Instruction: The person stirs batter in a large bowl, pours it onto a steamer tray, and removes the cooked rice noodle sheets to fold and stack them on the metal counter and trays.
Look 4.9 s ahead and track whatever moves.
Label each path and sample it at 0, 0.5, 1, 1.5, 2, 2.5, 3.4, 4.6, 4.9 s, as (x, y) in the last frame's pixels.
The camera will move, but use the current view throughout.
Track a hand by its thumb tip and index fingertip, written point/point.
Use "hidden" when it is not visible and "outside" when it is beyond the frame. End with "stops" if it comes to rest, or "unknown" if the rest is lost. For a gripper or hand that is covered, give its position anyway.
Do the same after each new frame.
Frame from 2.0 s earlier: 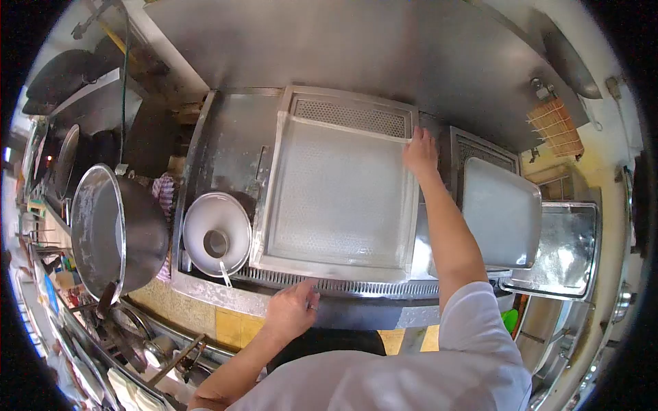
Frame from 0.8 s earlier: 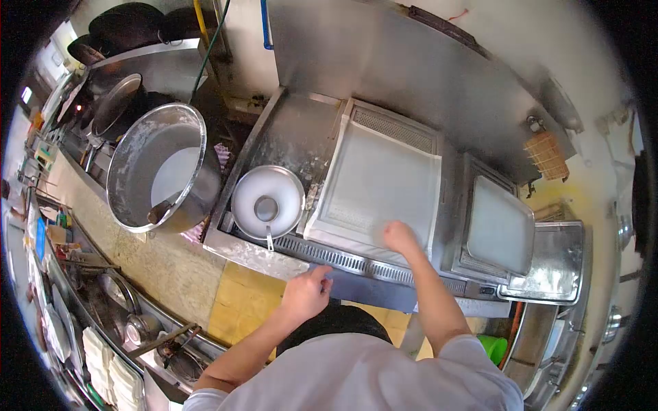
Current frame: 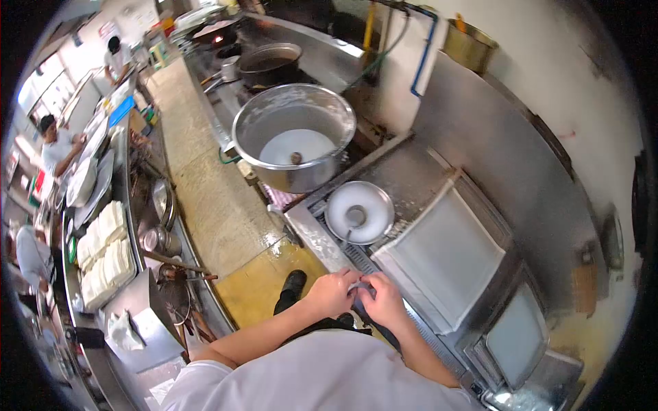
long metal ladle with wooden handle: (296, 159) (296, 159) (296, 124) (299, 152) (302, 143) (286, 158) (291, 144) (296, 157) (295, 157)
left hand: (353, 292)/(359, 280) (237, 176)/(241, 164) (246, 157)/(248, 150) stops
right hand: (362, 291)/(364, 280) (280, 167)/(269, 136) (288, 113)/(300, 111) (291, 139)/(299, 139) (303, 167)/(307, 155) (282, 151)/(293, 157) (286, 168)/(293, 156) (308, 149)/(319, 157) (303, 162)/(306, 175)

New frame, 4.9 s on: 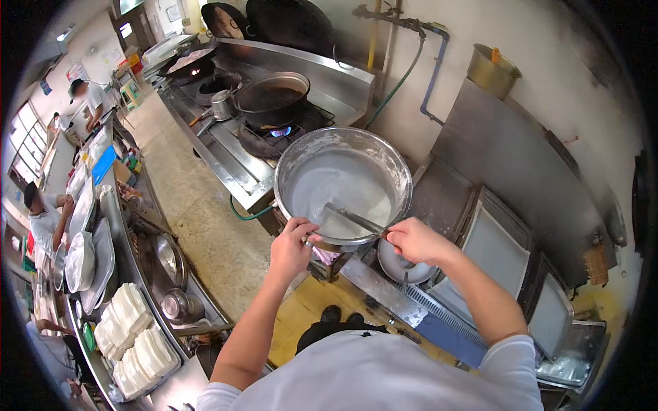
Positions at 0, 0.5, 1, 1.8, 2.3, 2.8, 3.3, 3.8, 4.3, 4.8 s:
long metal ladle with wooden handle: (360, 221) (357, 205) (370, 232) (336, 179) (302, 179) (298, 212) (303, 228) (302, 221) (310, 231) (310, 231)
small metal measuring cup with handle: (407, 256) (407, 256) (407, 256) (408, 256) (438, 205) (342, 176) (337, 189) (337, 191) (381, 187) (487, 255)
left hand: (318, 237)/(316, 229) (323, 237)/(319, 226) (425, 249)/(423, 243) (345, 149)/(345, 141) (303, 150)/(300, 144) (281, 173)/(279, 167) (274, 176)/(271, 170) (277, 177)/(267, 165) (315, 242)/(311, 238) (439, 287)/(443, 277)
right hand: (390, 236)/(395, 249) (407, 268)/(408, 252) (431, 293)/(432, 261) (404, 271)/(406, 274) (435, 229)/(430, 229) (357, 181)/(357, 180) (348, 198)/(349, 198) (354, 201)/(353, 204) (398, 205)/(395, 209) (489, 275)/(489, 282)

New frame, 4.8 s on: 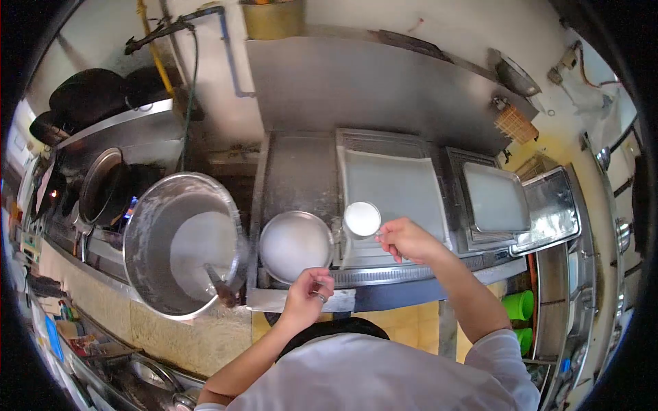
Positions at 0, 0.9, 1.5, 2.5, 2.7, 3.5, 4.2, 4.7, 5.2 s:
small metal measuring cup with handle: (362, 220) (416, 208) (418, 206) (447, 182) (451, 191) (438, 173) (308, 247) (295, 258) (295, 258)
left hand: (328, 287)/(326, 273) (366, 271)/(364, 259) (348, 274)/(350, 259) (394, 201)/(371, 186) (402, 187)/(380, 172) (360, 211)/(353, 202) (309, 281)/(303, 270) (301, 329)/(292, 322) (336, 381)/(321, 378)
right hand: (378, 238)/(384, 246) (420, 223)/(421, 227) (426, 223)/(426, 223) (447, 216)/(445, 199) (452, 224)/(450, 207) (446, 204)/(443, 189) (327, 269)/(317, 264) (320, 292)/(314, 283) (341, 368)/(327, 364)

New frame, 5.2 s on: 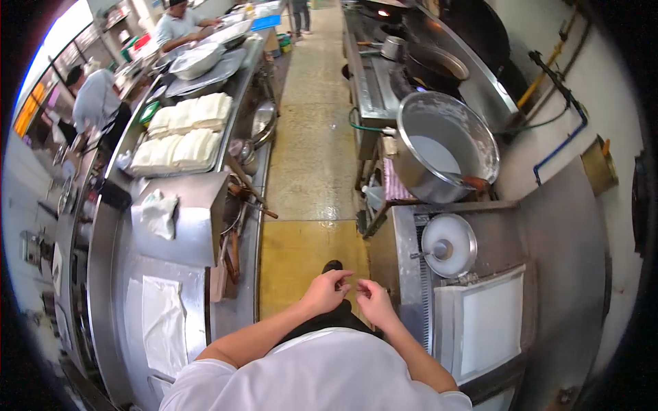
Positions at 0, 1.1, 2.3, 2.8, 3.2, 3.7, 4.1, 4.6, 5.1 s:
stainless steel steamer lid: (180, 218) (171, 217) (392, 318) (475, 364) (503, 339) (505, 316) stops
small cream towel with blue patch: (159, 214) (149, 213) (380, 319) (492, 362) (523, 336) (524, 314) stops
left hand: (349, 289)/(351, 274) (158, 235)/(152, 227) (340, 365)/(352, 352) (420, 360)/(430, 348) (445, 315)/(453, 306) (457, 298)/(464, 291) (460, 297)/(467, 291) (463, 303)/(468, 295) (388, 353)/(391, 340)
right hand: (359, 294)/(360, 281) (152, 211)/(153, 200) (388, 341)/(402, 336) (495, 374)/(503, 378) (528, 340)/(530, 349) (530, 317)/(532, 327) (526, 317)/(527, 327) (510, 333)/(516, 334) (390, 361)/(395, 353)

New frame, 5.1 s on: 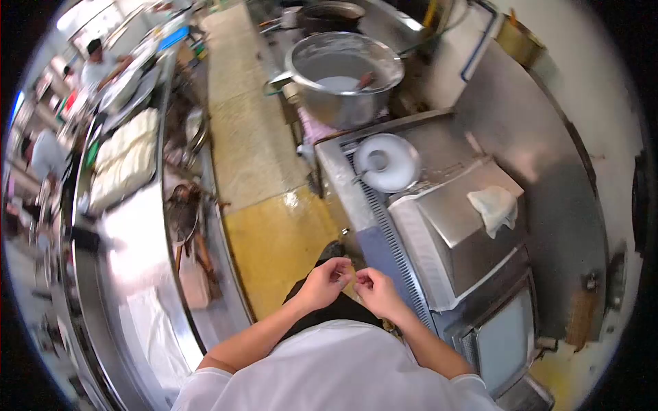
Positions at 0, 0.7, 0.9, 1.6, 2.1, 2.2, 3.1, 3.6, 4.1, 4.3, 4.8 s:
large white steaming cloth: (156, 339) (156, 339) (156, 339) (152, 345) (190, 331) (197, 328) (369, 401) (505, 408) (515, 356) (508, 344) (515, 349)
left hand: (348, 277)/(347, 263) (235, 343)/(231, 334) (197, 361)/(188, 356) (154, 377)/(155, 378) (210, 377)/(217, 375) (221, 376)/(228, 374) outside (537, 405)/(559, 394) (510, 348)/(510, 346) (485, 344)/(486, 340) (509, 355)/(507, 353)
right hand: (355, 286)/(358, 277) (244, 340)/(244, 331) (213, 355)/(212, 347) (148, 331)/(146, 329) (202, 295)/(203, 296) (215, 293)/(215, 295) outside/(399, 410) outside (500, 396)/(510, 389) (490, 375)/(500, 366) (508, 374)/(510, 370)

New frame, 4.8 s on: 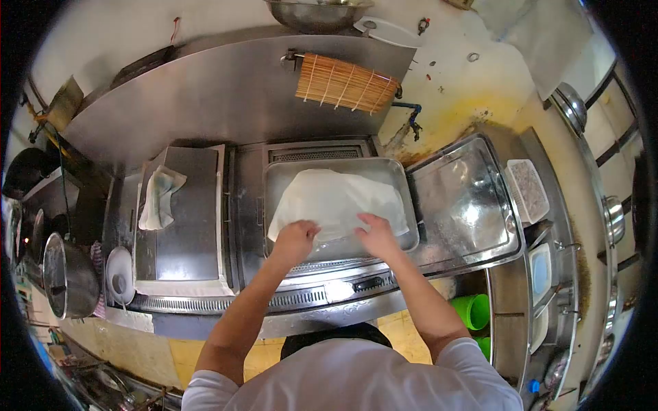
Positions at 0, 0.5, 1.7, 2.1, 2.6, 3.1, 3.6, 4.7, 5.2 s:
large white steaming cloth: (335, 203) (337, 211) (313, 211) (319, 220) (344, 228) (350, 230) (339, 232) (342, 225) (335, 230)
left hand: (317, 231)/(317, 229) (291, 201)/(299, 186) (284, 188)/(293, 173) (268, 193)/(279, 172) (324, 226)/(324, 223) (306, 216)/(319, 199) (294, 244)/(291, 242) (292, 211)/(304, 193) (290, 238)/(290, 234)
right hand: (360, 226)/(359, 218) (379, 219)/(373, 212) (363, 226)/(358, 223) (355, 228)/(350, 222) (364, 220)/(361, 216) (370, 216)/(363, 206) (380, 236)/(379, 228) (378, 225)/(372, 217) (376, 235)/(375, 229)

